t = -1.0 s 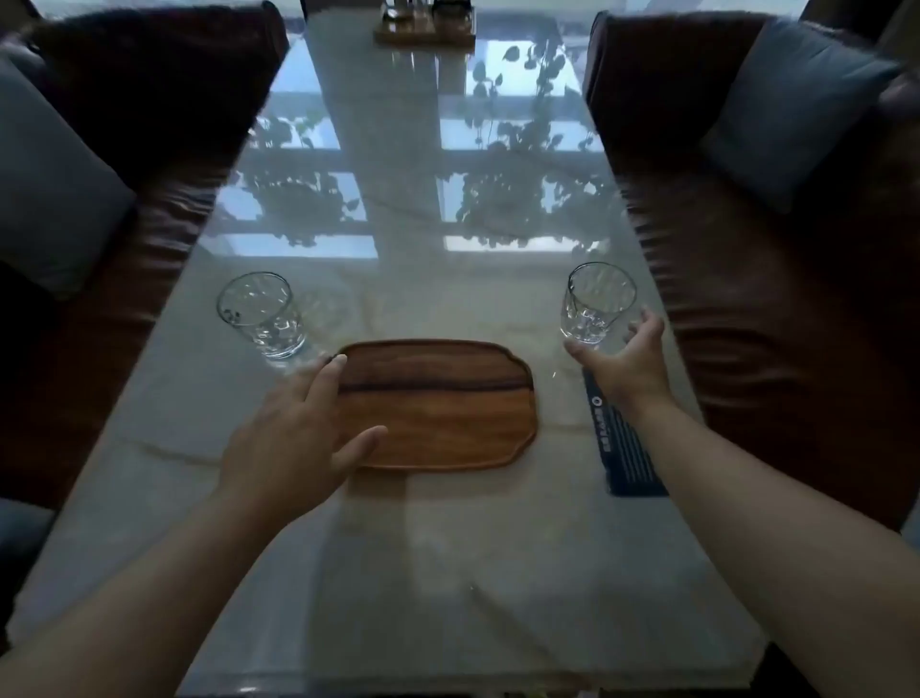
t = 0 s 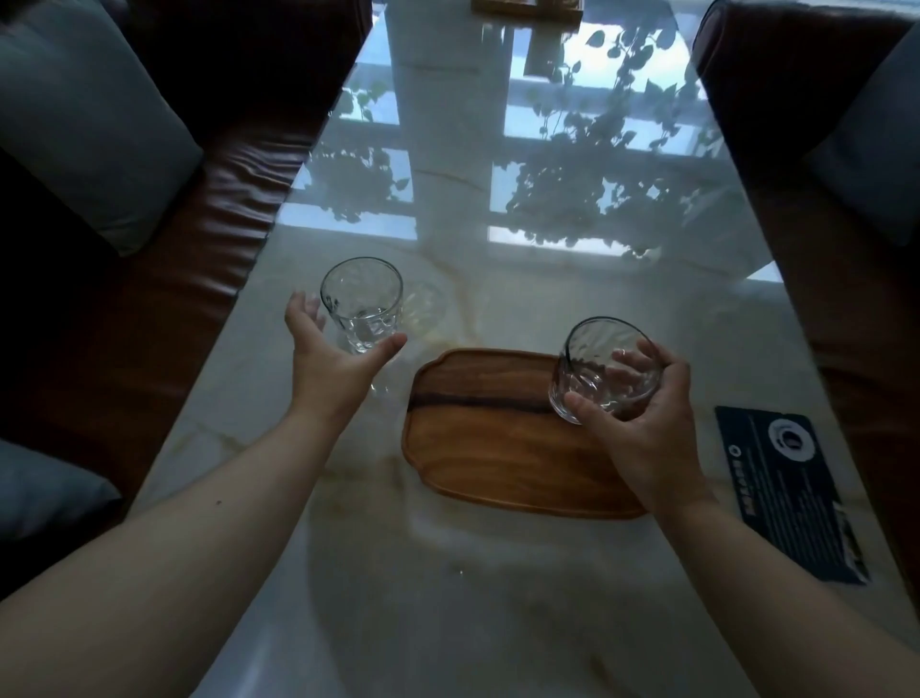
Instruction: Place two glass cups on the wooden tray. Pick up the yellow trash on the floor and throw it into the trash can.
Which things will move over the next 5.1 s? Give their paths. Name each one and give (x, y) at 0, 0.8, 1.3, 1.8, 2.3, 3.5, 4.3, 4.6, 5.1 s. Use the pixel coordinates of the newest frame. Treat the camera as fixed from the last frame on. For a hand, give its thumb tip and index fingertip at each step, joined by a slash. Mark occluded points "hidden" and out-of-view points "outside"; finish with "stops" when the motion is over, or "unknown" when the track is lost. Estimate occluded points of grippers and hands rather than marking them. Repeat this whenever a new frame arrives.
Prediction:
clear glass cup: (604, 371) (607, 395) (600, 395) (600, 395) (600, 395) hidden hidden hidden hidden
clear glass cup: (364, 305) (459, 352) (492, 397) (492, 401) (492, 401) hidden hidden hidden hidden
left hand: (404, 334)/(307, 289) (504, 399)/(433, 324) (538, 446)/(469, 369) (532, 617)/(468, 494) outside outside outside outside outside
right hand: (569, 403)/(634, 342) (584, 457)/(654, 363) (629, 490)/(692, 382) (666, 630)/(703, 485) outside outside outside outside outside

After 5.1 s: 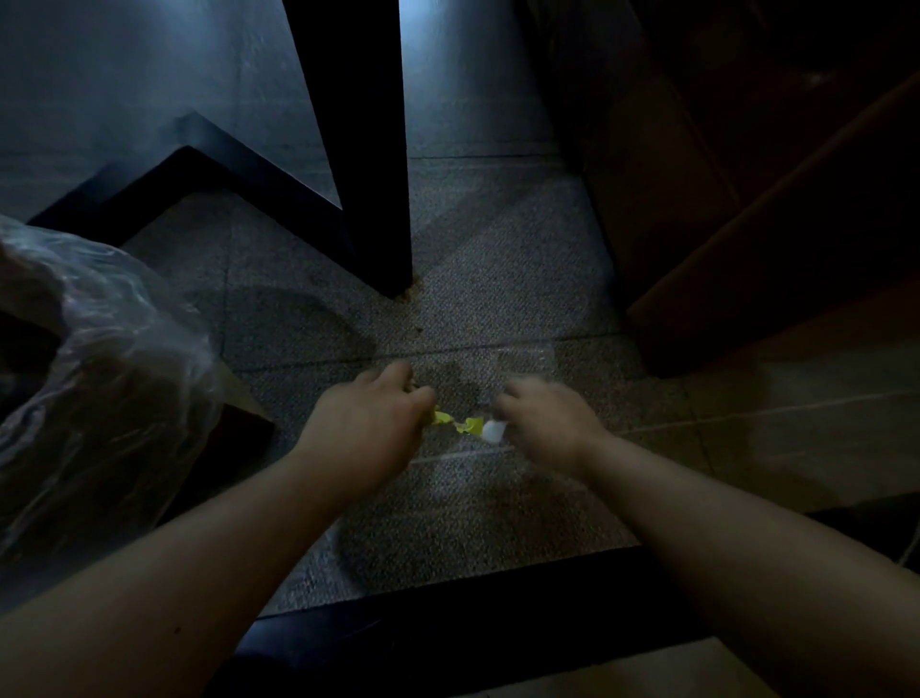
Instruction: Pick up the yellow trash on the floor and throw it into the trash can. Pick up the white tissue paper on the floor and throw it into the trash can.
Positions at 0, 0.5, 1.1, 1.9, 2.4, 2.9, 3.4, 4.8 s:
yellow wrapper: (457, 422) (448, 398) outside outside hidden hidden hidden hidden
white tissue scrap: (494, 430) (505, 374) (308, 285) hidden hidden hidden hidden hidden
left hand: (424, 421)/(422, 402) (416, 394)/(412, 378) outside outside unknown
right hand: (504, 425)/(500, 411) (513, 374)/(510, 357) (296, 291)/(319, 278) outside unknown

